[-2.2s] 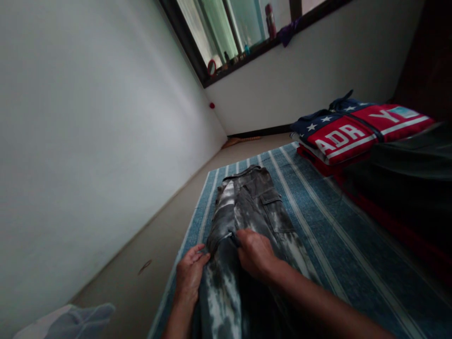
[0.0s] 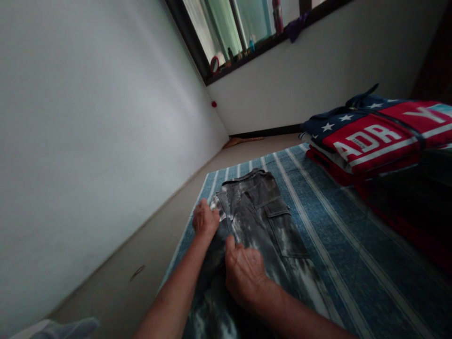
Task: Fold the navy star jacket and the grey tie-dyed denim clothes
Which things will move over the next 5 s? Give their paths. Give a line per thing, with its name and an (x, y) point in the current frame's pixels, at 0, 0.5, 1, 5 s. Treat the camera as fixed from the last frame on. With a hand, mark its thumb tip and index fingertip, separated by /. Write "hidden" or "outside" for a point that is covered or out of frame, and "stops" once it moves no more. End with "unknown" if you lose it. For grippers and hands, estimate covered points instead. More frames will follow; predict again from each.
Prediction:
grey tie-dyed denim garment: (256, 258) (256, 258) (258, 257) (248, 267)
left hand: (215, 209)/(210, 204) (231, 218)/(224, 215) (224, 217)/(221, 217) (217, 220)/(215, 219)
right hand: (235, 262)/(230, 249) (227, 263)/(221, 259) (215, 282)/(207, 254) (210, 237)/(208, 248)

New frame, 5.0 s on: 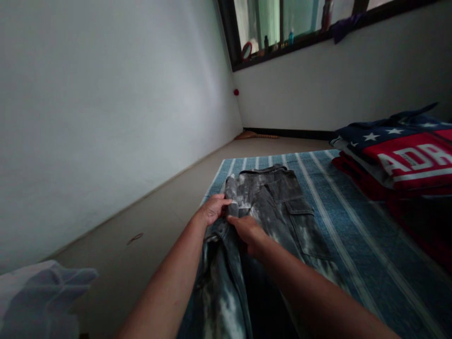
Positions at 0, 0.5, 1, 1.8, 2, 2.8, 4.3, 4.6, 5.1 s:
grey tie-dyed denim garment: (263, 252) (266, 254) (268, 251) (269, 247) (269, 245) (272, 252) (287, 318) outside (304, 318)
left hand: (237, 203)/(234, 201) (242, 204)/(239, 200) (252, 207)/(243, 202) (270, 235)/(265, 229) (273, 233)/(264, 229) (271, 236)/(267, 237) (289, 296)/(277, 268) outside (315, 329)/(305, 279)
right hand: (230, 217)/(225, 227) (243, 274)/(239, 269) (271, 259)/(267, 267) (263, 212)/(259, 211) (266, 204)/(264, 204) (268, 212)/(263, 212) outside outside outside

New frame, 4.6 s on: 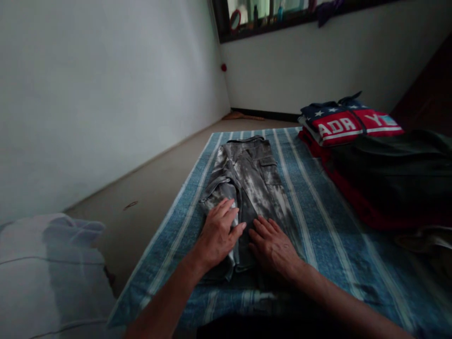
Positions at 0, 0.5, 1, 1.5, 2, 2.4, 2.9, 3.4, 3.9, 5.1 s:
grey tie-dyed denim garment: (246, 196) (251, 192) (251, 192) (251, 192) (251, 192) (246, 196) (247, 193) (251, 188) stops
left hand: (242, 224)/(240, 213) (261, 212)/(261, 197) (260, 212)/(261, 198) (257, 218)/(261, 200) (256, 222)/(262, 202) (255, 222)/(261, 202) (262, 194)/(257, 197) (250, 191)/(252, 191) (248, 187)/(247, 186) (221, 187)/(230, 180)
right hand: (252, 244)/(248, 234) (245, 248)/(245, 235) (242, 257)/(245, 236) (239, 267)/(240, 240) (245, 269)/(242, 254) (272, 221)/(270, 223) (272, 216)/(272, 209) (248, 219)/(241, 214) (263, 202)/(259, 202) (247, 206)/(246, 197)

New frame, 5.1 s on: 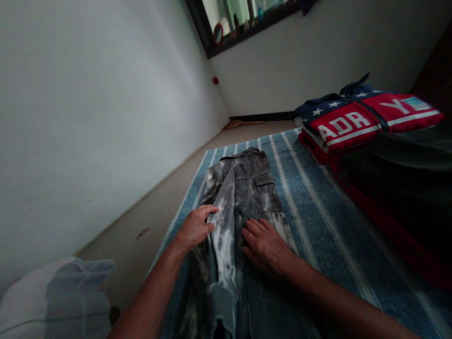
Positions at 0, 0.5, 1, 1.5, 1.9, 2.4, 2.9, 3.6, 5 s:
left hand: (210, 226)/(221, 213) (211, 229)/(218, 219) (243, 199)/(248, 198) (241, 205)/(246, 206) (243, 209)/(248, 212) (239, 222)/(247, 217) stops
right hand: (242, 249)/(241, 235) outside/(194, 301) outside/(208, 329) (248, 233)/(245, 239) (252, 231)/(249, 236) (250, 231)/(247, 237) (246, 226)/(247, 229) (251, 223)/(247, 224) (249, 230)/(245, 224)

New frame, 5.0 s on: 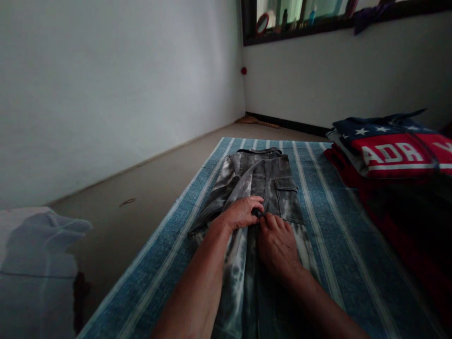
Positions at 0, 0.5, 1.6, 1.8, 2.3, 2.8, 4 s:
right hand: (263, 231)/(258, 223) (264, 232)/(260, 222) (264, 235)/(262, 221) (264, 235)/(263, 224) (263, 234)/(261, 219) (263, 234)/(258, 219) (247, 283)/(249, 252)

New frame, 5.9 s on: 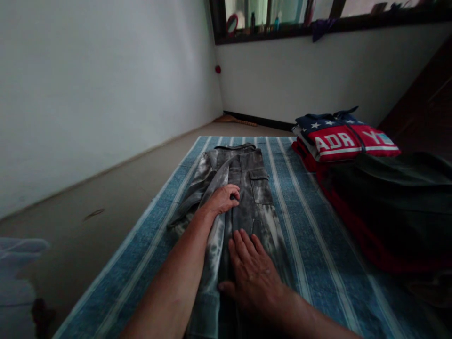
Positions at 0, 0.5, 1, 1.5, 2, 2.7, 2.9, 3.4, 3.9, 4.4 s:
right hand: (217, 284)/(229, 242) (217, 324)/(225, 271) (230, 233)/(239, 210) (224, 228)/(238, 205) (222, 242)/(237, 213) (221, 254)/(237, 221) (221, 254)/(237, 222) (220, 265)/(236, 229) (229, 254)/(247, 221) (228, 240)/(245, 211)

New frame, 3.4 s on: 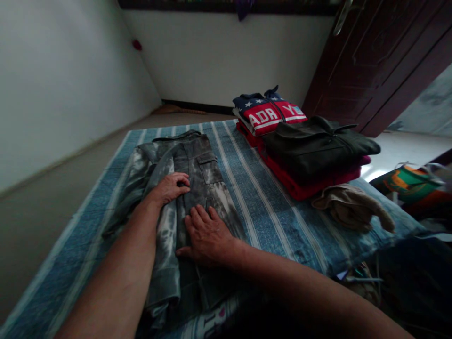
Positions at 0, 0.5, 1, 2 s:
right hand: (171, 254)/(186, 218) (180, 241)/(198, 207) (178, 229)/(194, 199) (167, 232)/(186, 202)

